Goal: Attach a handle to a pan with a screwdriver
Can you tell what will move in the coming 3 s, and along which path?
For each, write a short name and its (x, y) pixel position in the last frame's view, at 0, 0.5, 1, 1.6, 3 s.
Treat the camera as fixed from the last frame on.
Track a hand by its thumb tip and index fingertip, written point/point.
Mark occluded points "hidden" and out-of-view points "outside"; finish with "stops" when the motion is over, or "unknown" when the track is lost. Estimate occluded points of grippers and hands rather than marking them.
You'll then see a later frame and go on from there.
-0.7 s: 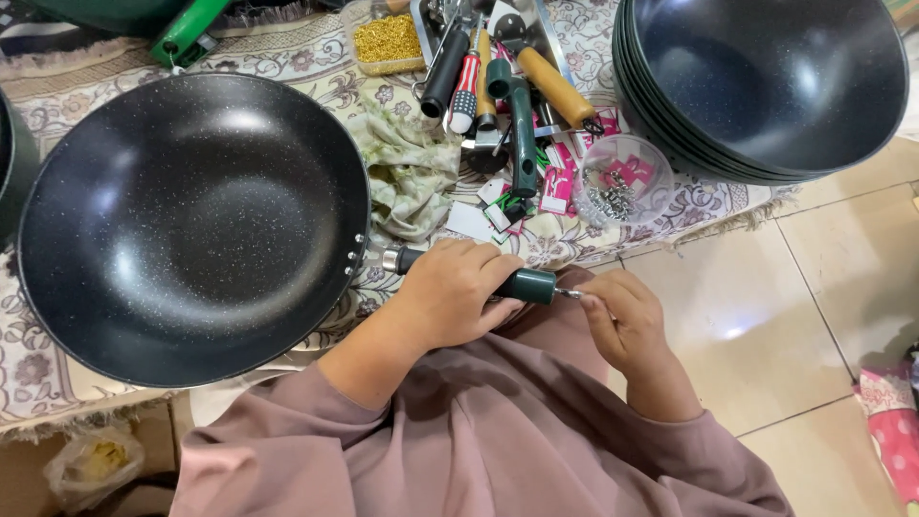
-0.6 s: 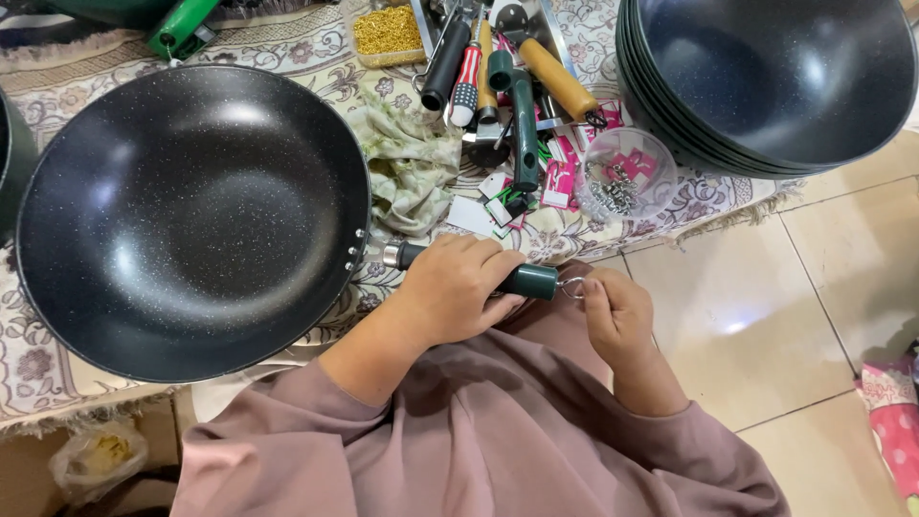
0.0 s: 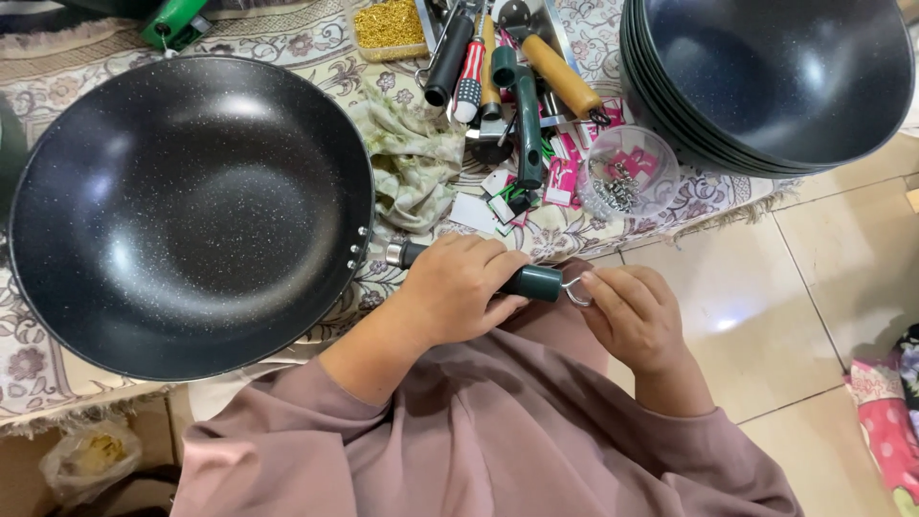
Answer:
right hand: (578, 295)/(583, 274) (598, 298)/(598, 275) (581, 302)/(578, 292) (577, 298)/(578, 287) (565, 298)/(571, 280)

